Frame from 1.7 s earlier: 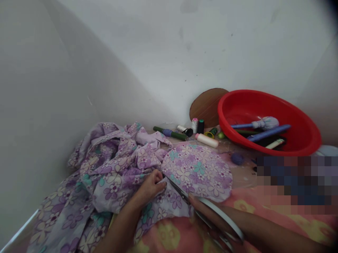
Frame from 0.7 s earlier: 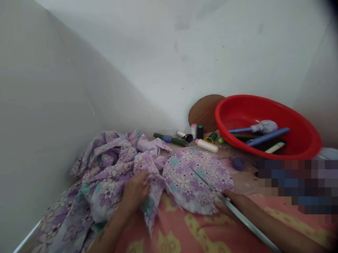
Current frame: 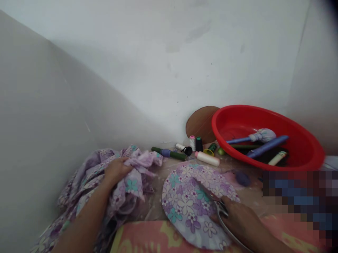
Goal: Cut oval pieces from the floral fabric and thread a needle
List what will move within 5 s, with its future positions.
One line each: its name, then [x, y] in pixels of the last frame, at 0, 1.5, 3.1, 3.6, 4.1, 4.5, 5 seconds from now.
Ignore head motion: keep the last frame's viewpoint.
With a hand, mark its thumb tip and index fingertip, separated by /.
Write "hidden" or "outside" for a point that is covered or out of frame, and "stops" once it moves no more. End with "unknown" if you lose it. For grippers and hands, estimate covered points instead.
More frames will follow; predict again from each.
grey-handled scissors: [219, 205] [216, 201] [301, 149] [288, 153] [297, 152] stops
large purple floral fabric: [98, 184] hidden [81, 219] stops
right hand: [218, 211]/[222, 208] [220, 214]/[221, 205] [307, 147]/[305, 146] [280, 140]/[284, 142] [211, 223]/[202, 203] outside/[192, 228] outside

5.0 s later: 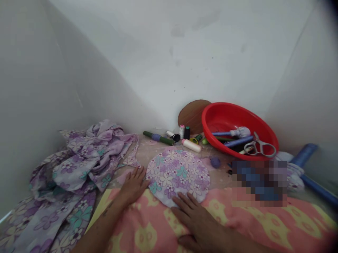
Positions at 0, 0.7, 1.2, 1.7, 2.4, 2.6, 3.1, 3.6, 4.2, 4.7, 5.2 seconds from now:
oval floral fabric piece: [178, 175] [177, 177] [175, 177] [175, 177] [182, 171] [187, 154] [180, 139] [171, 159] [165, 134] [174, 191] [177, 185]
left hand: [149, 182]/[147, 170] [156, 157]/[153, 153] [153, 161]/[147, 163] [154, 156]/[152, 160] [165, 153]/[166, 154] [178, 142]/[178, 141] unknown
right hand: [183, 243]/[172, 210] [185, 186]/[183, 169] [182, 179]/[184, 165] [182, 179]/[184, 165] [167, 199]/[175, 166] [186, 176]/[188, 155] [209, 137]/[202, 130] [199, 138]/[200, 145] [191, 136]/[186, 137] [183, 165]/[182, 169] [179, 159]/[176, 154]

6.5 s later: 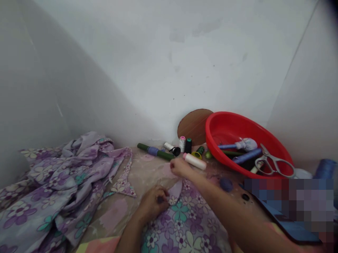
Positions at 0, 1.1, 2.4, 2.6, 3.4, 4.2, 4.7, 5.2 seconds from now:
left hand: [168, 204]/[168, 204] [157, 185]/[157, 187] [157, 184]/[157, 187] [157, 185]/[158, 187] [158, 183]/[157, 184] [158, 182]/[158, 177] [169, 181]/[167, 174] [181, 194]/[179, 187]

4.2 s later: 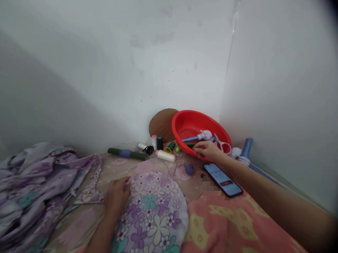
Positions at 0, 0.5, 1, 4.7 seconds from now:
oval floral fabric piece: [151, 212] [151, 212] [151, 212] [142, 197]
left hand: [128, 183]/[128, 178] [138, 178]/[136, 172] [148, 187]/[148, 182] [154, 214]/[159, 216]
right hand: [194, 151]/[192, 152] [185, 168]/[182, 168] unknown

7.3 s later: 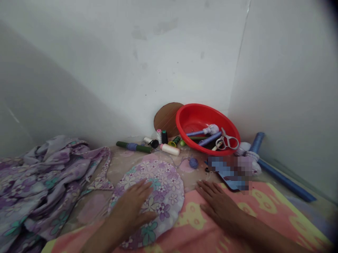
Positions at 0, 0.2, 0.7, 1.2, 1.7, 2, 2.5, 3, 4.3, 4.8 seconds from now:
oval floral fabric piece: [148, 199] [144, 199] [144, 190] stops
blue ball of thread: [194, 163] [194, 163] [192, 163] [181, 166] [166, 170] [161, 175] [156, 173] [154, 175] [162, 176] [167, 186]
left hand: [153, 213]/[154, 189] [178, 205]/[172, 182] [181, 207]/[172, 182] [179, 201]/[172, 181] [167, 185]/[162, 168] [164, 182]/[160, 170] [157, 175]/[156, 170] [153, 174]/[156, 174] [165, 180]/[162, 174] [167, 188]/[168, 182]

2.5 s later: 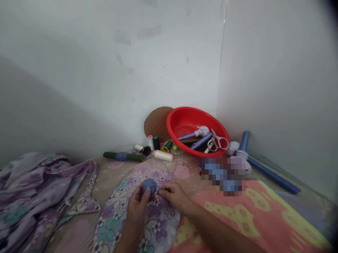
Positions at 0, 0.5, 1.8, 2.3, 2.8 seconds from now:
blue ball of thread: [149, 187] [146, 189] [156, 190] [161, 201] [160, 198]
left hand: [150, 188]/[148, 182] [145, 188]/[149, 187] [159, 193]/[156, 186] [161, 203]/[163, 195] [162, 204]/[161, 191]
right hand: [159, 192]/[161, 197] [162, 185]/[168, 194] [160, 197]/[157, 201] [162, 190]/[164, 193] [164, 186]/[164, 191]

